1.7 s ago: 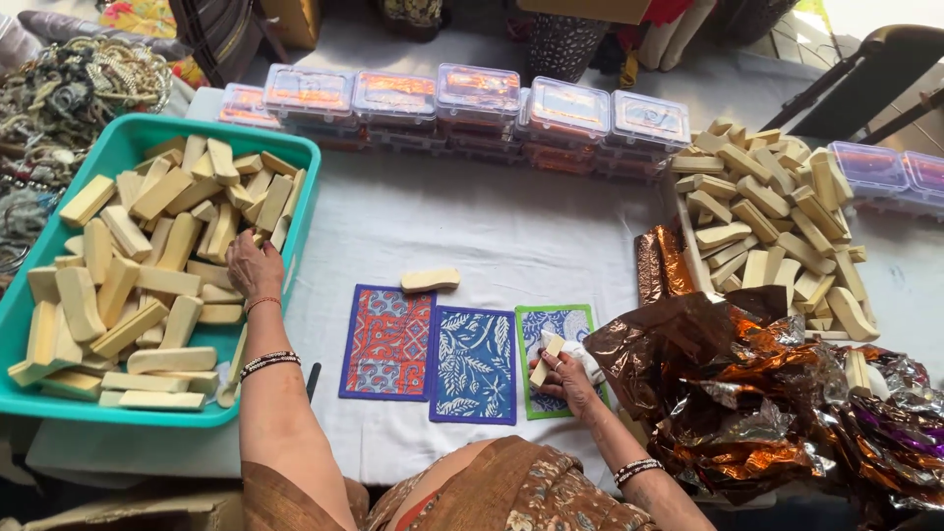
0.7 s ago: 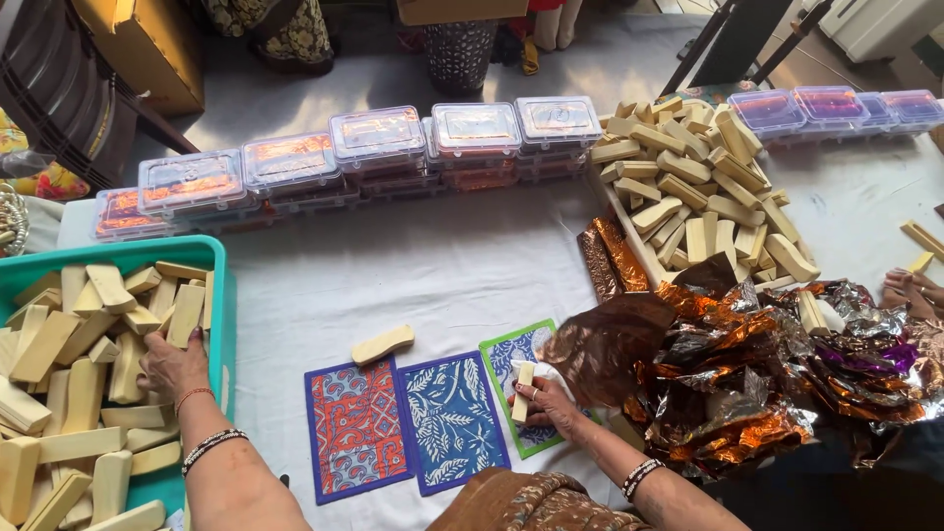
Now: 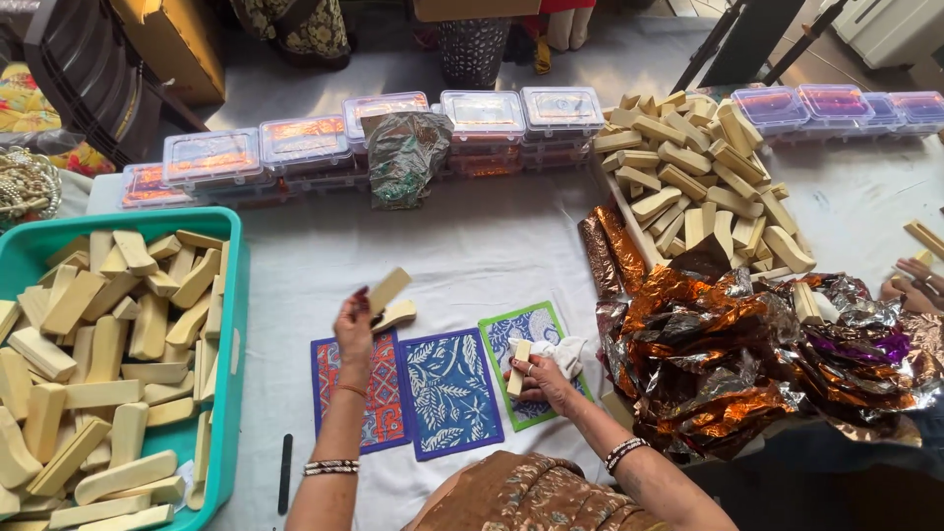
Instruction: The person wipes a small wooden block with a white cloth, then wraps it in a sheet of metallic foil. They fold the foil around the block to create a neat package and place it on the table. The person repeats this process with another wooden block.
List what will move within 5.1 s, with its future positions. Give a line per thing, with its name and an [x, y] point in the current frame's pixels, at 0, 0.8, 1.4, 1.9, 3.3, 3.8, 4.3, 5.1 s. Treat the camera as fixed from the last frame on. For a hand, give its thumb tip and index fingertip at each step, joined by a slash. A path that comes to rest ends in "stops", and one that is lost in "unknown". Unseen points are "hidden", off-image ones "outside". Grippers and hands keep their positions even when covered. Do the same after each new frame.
small stack of wooden blocks: [518, 367] [519, 351] [514, 353] [514, 353] [477, 384] [488, 379] [523, 334] [568, 316]
pale wooden block: [386, 291] [514, 342] hidden hidden hidden hidden hidden hidden
copper and silver foil sheet: [404, 156] [404, 156] [415, 155] [426, 185] [461, 324] [454, 322] [441, 331] [430, 325]
white cloth: [561, 358] [563, 358] [561, 348] [562, 352] [544, 371] [544, 371] [544, 371] [549, 362]
left hand: [360, 297]/[365, 288] [460, 313]/[461, 299] [391, 156]/[393, 140] [439, 235]/[441, 222] [436, 326]/[444, 314] [450, 343]/[445, 334] [452, 347]/[429, 307] [450, 364]/[419, 318]
right hand: [514, 360]/[510, 361] [508, 346]/[509, 343] [503, 353]/[505, 345] [502, 353]/[504, 345] [493, 393]/[479, 373] [481, 396]/[481, 358] [519, 345]/[525, 318] [530, 377]/[537, 344]

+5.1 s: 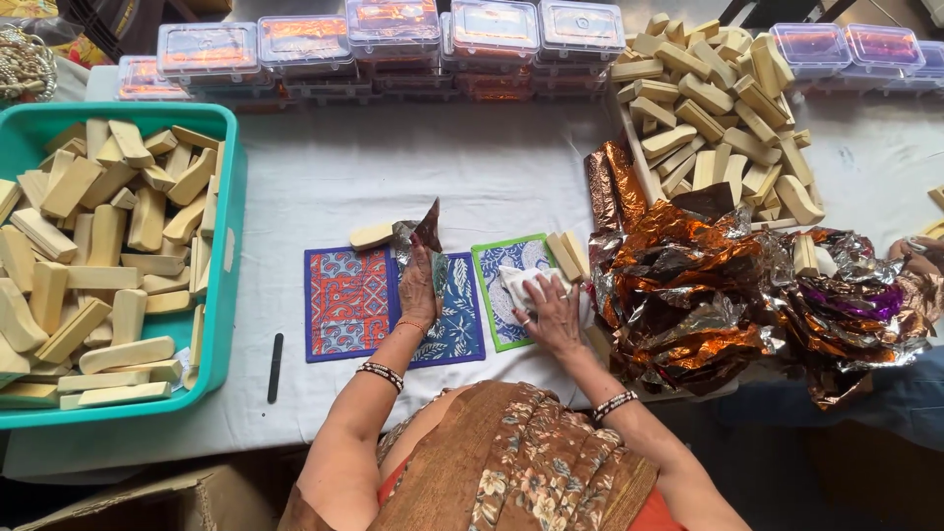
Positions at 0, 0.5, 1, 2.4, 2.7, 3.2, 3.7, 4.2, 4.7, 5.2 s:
copper and silver foil sheet: [422, 251] [431, 257] [438, 259] [448, 253] [448, 253] [452, 259] [447, 267] [452, 257] [446, 268] [451, 271]
white cloth: [534, 289] [539, 289] [537, 286] [469, 269] [493, 279] [432, 271] [454, 231] [409, 245] [462, 213] [481, 266]
left hand: [439, 292]/[411, 241] [451, 282]/[446, 252] [484, 316]/[466, 272] [437, 314]/[451, 303] [457, 309]/[452, 306] [470, 365]/[474, 325] [462, 364]/[462, 336] stops
right hand: [517, 311]/[528, 280] [524, 315]/[528, 289] [529, 313]/[526, 288] [489, 290]/[470, 272] [510, 302]/[496, 283] [454, 289]/[448, 270] [447, 261]/[440, 240] [428, 274]/[417, 254] [472, 230]/[460, 214] [500, 292]/[483, 270]

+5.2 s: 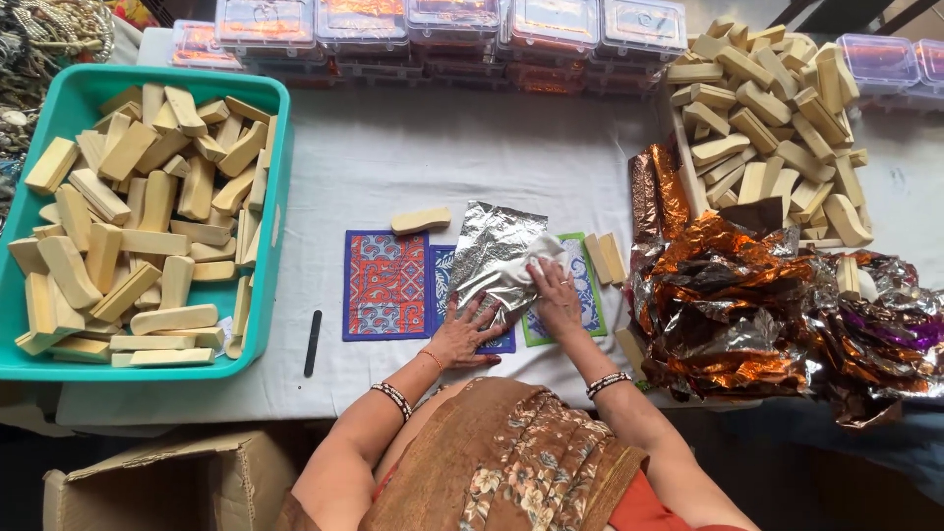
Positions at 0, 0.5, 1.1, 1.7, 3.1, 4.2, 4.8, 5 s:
small stack of wooden blocks: [605, 258] [605, 258] [605, 258] [602, 245] [457, 260] [485, 281] [489, 287] [486, 291]
copper and silver foil sheet: [496, 261] [491, 253] [490, 234] [486, 239] stops
white cloth: [535, 263] [586, 299] [604, 304] [600, 315] stops
left hand: [500, 363]/[504, 327] [507, 336]/[509, 302] [510, 319]/[515, 286] [511, 329]/[516, 295] [505, 337]/[508, 301] [482, 287]/[478, 260] [490, 305]/[486, 269] [489, 330]/[487, 292]
right hand: [543, 287]/[528, 264] [593, 324]/[582, 294] [579, 318]/[600, 290] [589, 260]/[620, 236] [459, 276]/[458, 251] [491, 299]/[487, 268] [494, 305]/[487, 269] [490, 307]/[482, 272]

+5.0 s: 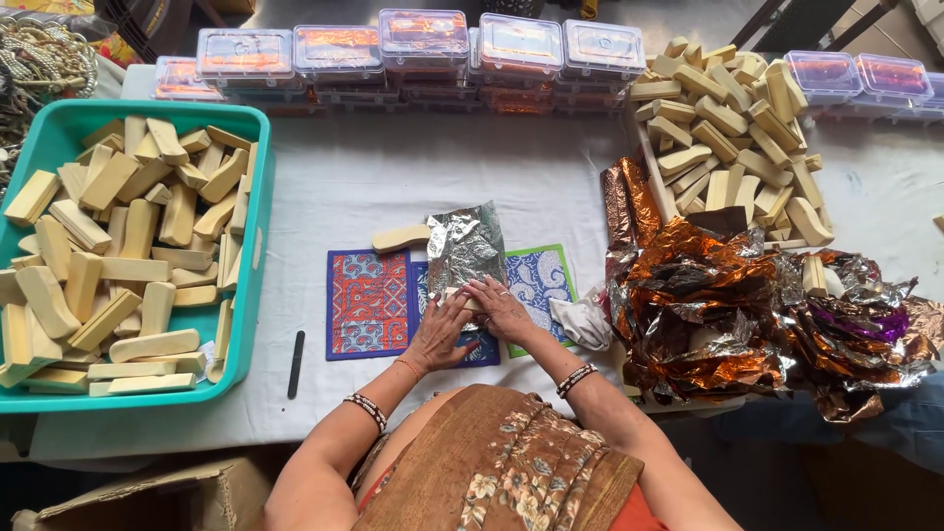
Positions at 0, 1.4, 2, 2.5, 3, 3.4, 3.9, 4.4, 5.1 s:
left hand: [475, 341]/[471, 304] [446, 308]/[453, 300] [451, 281]/[450, 276] [462, 286]/[463, 271] [461, 301]/[462, 274] [458, 304]/[461, 276] [453, 291]/[459, 281] stops
right hand: [475, 319]/[466, 285] [471, 327]/[469, 285] [480, 294]/[480, 282] [481, 287]/[480, 276] [480, 282]/[479, 275] [492, 276]/[495, 274] [490, 278]/[502, 266] [495, 298]/[499, 291] [514, 266]/[520, 263]

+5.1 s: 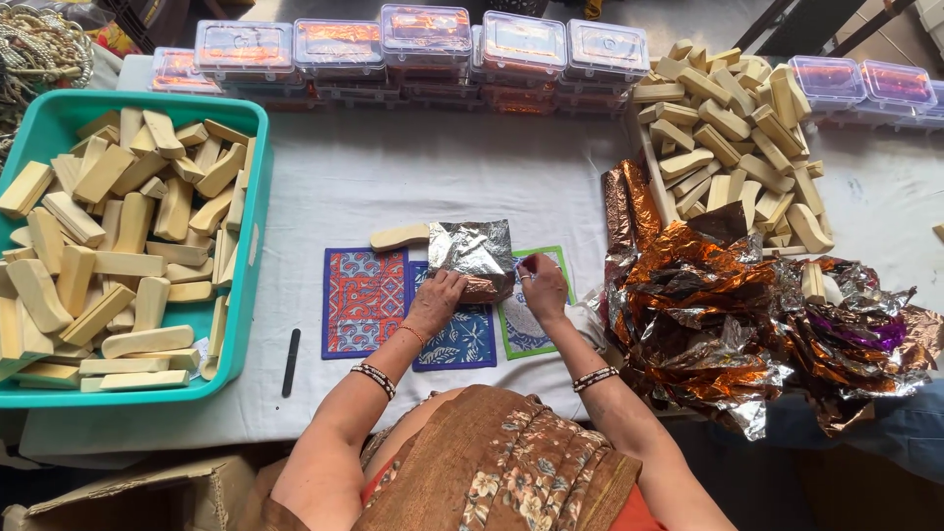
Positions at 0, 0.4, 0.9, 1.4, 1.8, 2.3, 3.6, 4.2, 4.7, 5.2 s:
copper and silver foil sheet: [472, 261] [471, 259] [473, 279] [472, 279] [472, 275] [470, 286] [472, 296] [472, 296] [470, 280] [476, 261]
left hand: [451, 294]/[462, 280] [451, 296]/[462, 277] [455, 306]/[458, 289] [458, 292]/[463, 277] [454, 307]/[464, 283] [456, 307]/[461, 287] [457, 291]/[461, 288] [455, 304]/[465, 282] [453, 281]/[437, 258] [479, 260]/[492, 256]
right hand: [516, 270]/[523, 267] [489, 305]/[481, 278] [498, 303]/[483, 288] [486, 292]/[483, 281] [483, 310]/[483, 281] [483, 307]/[483, 289] [485, 297]/[479, 284] [480, 315]/[478, 283] [491, 293]/[490, 293] [501, 262]/[484, 267]

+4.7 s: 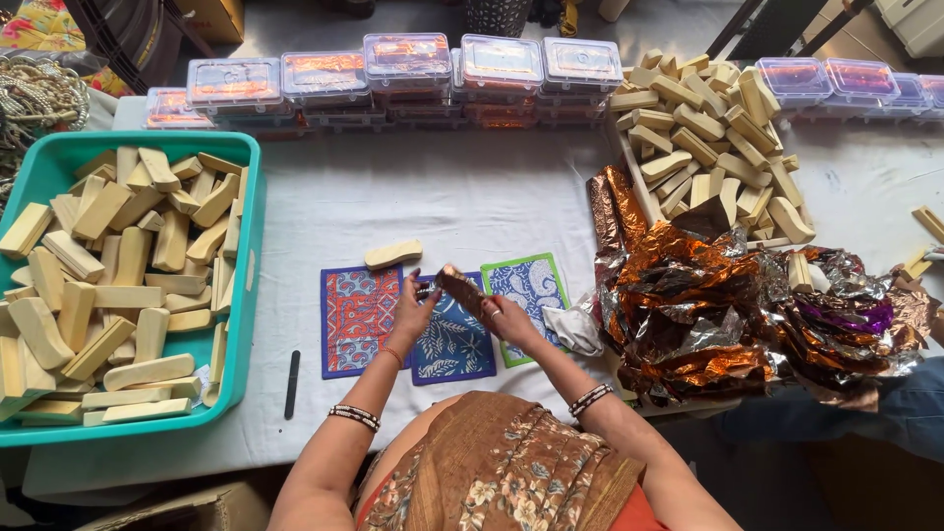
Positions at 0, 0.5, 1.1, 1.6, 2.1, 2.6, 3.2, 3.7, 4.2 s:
copper and silver foil sheet: [463, 292] [466, 273] [449, 278] [454, 283] [552, 211] [622, 192] [623, 187] [608, 202] [608, 202]
white cloth: [572, 326] [572, 326] [572, 326] [572, 326] [572, 326] [572, 326] [572, 326] [572, 326] [548, 323]
left hand: [445, 293]/[428, 272] [468, 271]/[481, 266] [453, 281]/[454, 273] [449, 264]/[447, 255] [419, 294]/[420, 292] [414, 305]/[417, 302] [415, 306]/[419, 304] [413, 310]/[415, 305] [347, 286]/[348, 279]
right hand: [484, 303]/[483, 303] [490, 271]/[474, 278] [464, 312]/[467, 279] [480, 302]/[472, 285] [570, 227]/[571, 218] [628, 199]/[635, 200] [612, 209]/[622, 206] [501, 282]/[505, 265] [538, 319]/[540, 307]

